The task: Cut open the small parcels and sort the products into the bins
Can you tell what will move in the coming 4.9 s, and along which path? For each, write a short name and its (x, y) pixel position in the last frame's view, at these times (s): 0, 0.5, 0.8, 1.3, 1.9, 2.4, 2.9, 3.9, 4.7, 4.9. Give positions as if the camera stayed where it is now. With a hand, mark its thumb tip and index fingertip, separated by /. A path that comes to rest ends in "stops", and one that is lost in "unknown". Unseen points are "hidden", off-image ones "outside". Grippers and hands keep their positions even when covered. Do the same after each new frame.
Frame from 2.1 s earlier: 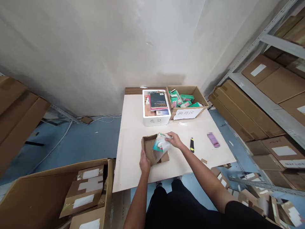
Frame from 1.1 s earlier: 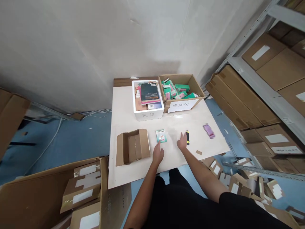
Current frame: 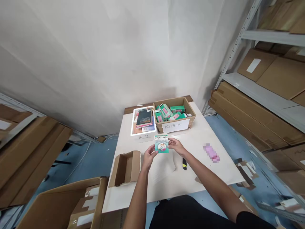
open small cardboard box: (125, 169) (125, 169) (125, 169) (125, 169) (125, 169) (125, 169) (125, 169) (125, 169) (129, 177) (131, 176)
small green and white product box: (162, 144) (163, 137) (162, 136) (152, 132) (134, 129) stops
clear plastic wrap: (167, 164) (167, 164) (167, 164) (167, 164) (167, 164) (167, 164) (167, 164) (162, 164) (126, 178) (132, 176)
left hand: (158, 151)/(156, 145) (169, 145)/(163, 134) (159, 145)/(155, 134) (155, 139)/(152, 131) (132, 133)/(132, 129) (138, 137)/(136, 129) (144, 152)/(144, 146) (145, 172)/(145, 164) (124, 197)/(128, 195) (126, 193)/(131, 190)
right hand: (167, 147)/(166, 140) (169, 142)/(166, 135) (167, 137)/(166, 129) (158, 136)/(157, 129) (139, 129)/(140, 125) (143, 135)/(143, 132) (161, 151)/(161, 143) (165, 165)/(166, 162) (131, 185)/(128, 182) (139, 190)/(136, 181)

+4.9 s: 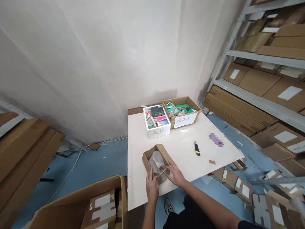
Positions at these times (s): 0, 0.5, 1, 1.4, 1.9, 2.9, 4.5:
open small cardboard box: (158, 163) (195, 139) (275, 164) outside hidden hidden hidden
clear plastic wrap: (158, 163) (193, 139) (266, 167) outside hidden hidden hidden
left hand: (156, 179)/(160, 177) (196, 156)/(197, 155) (253, 168)/(257, 170) outside (280, 175)/(287, 170) (143, 222)/(134, 208) outside
right hand: (168, 175)/(164, 167) (208, 154)/(207, 153) (273, 182)/(271, 180) outside (295, 187)/(296, 178) (160, 192)/(153, 181) (96, 220)/(88, 219)

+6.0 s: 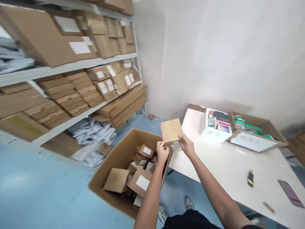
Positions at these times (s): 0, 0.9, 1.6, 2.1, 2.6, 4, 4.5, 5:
taped cardboard parcel with white label: (172, 133) (215, 158) (225, 156) (225, 154) (225, 155) (228, 155) (229, 155) (224, 156)
black and yellow utility knife: (251, 178) (251, 178) (251, 178) (251, 178) (248, 170) (228, 151) (250, 168) (236, 153)
left hand: (167, 147)/(167, 138) (213, 163)/(204, 153) (216, 158)/(213, 149) (221, 159)/(219, 145) (224, 162)/(219, 146) (231, 164)/(222, 149) (231, 164)/(223, 149) (228, 161)/(218, 156)
right hand: (181, 142)/(179, 137) (225, 168)/(227, 158) (232, 170)/(236, 161) (250, 168)/(253, 162) (247, 172)/(248, 170) (232, 161)/(232, 158) (250, 171)/(251, 172) (234, 157)/(238, 152)

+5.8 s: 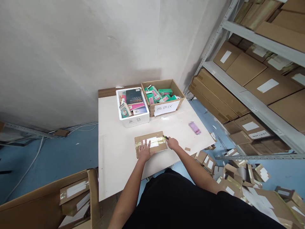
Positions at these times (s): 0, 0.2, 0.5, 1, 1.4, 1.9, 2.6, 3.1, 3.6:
taped cardboard parcel with white label: (151, 144) (151, 144) (151, 144) (151, 144) (151, 142) (154, 139) (152, 147) stops
black and yellow utility knife: (166, 138) (166, 138) (165, 139) (168, 144) (165, 144) (166, 127) (165, 127) (163, 136) (167, 140)

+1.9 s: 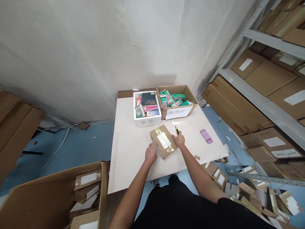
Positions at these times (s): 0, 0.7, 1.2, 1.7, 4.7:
taped cardboard parcel with white label: (163, 141) (161, 149) (159, 148) (160, 147) (154, 144)
black and yellow utility knife: (177, 130) (175, 131) (173, 140) (177, 144) (148, 136)
left hand: (154, 152)/(158, 143) (165, 156)/(162, 146) (166, 158)/(161, 146) (167, 158)/(161, 146) (151, 149)/(144, 139)
right hand: (172, 136)/(177, 134) (174, 133)/(175, 134) (172, 145)/(175, 143) (179, 150)/(180, 148) (153, 146)/(153, 141)

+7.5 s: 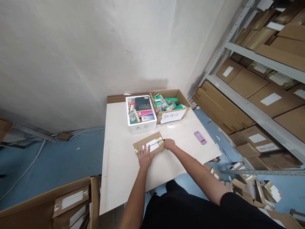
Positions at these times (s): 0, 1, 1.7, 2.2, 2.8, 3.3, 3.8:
taped cardboard parcel with white label: (149, 146) (153, 147) (153, 153) stops
black and yellow utility knife: (163, 141) (163, 132) (165, 132) (168, 142) (169, 144) (171, 148) (186, 157)
left hand: (154, 152)/(149, 145) (146, 155)/(146, 156) (160, 158)/(153, 150) (160, 156)/(154, 146) unknown
right hand: (165, 148)/(165, 144) (159, 136)/(163, 135) (163, 137)/(167, 136) (168, 143)/(169, 145) (168, 146)/(171, 148) (172, 150)/(174, 152) (185, 153)/(185, 154)

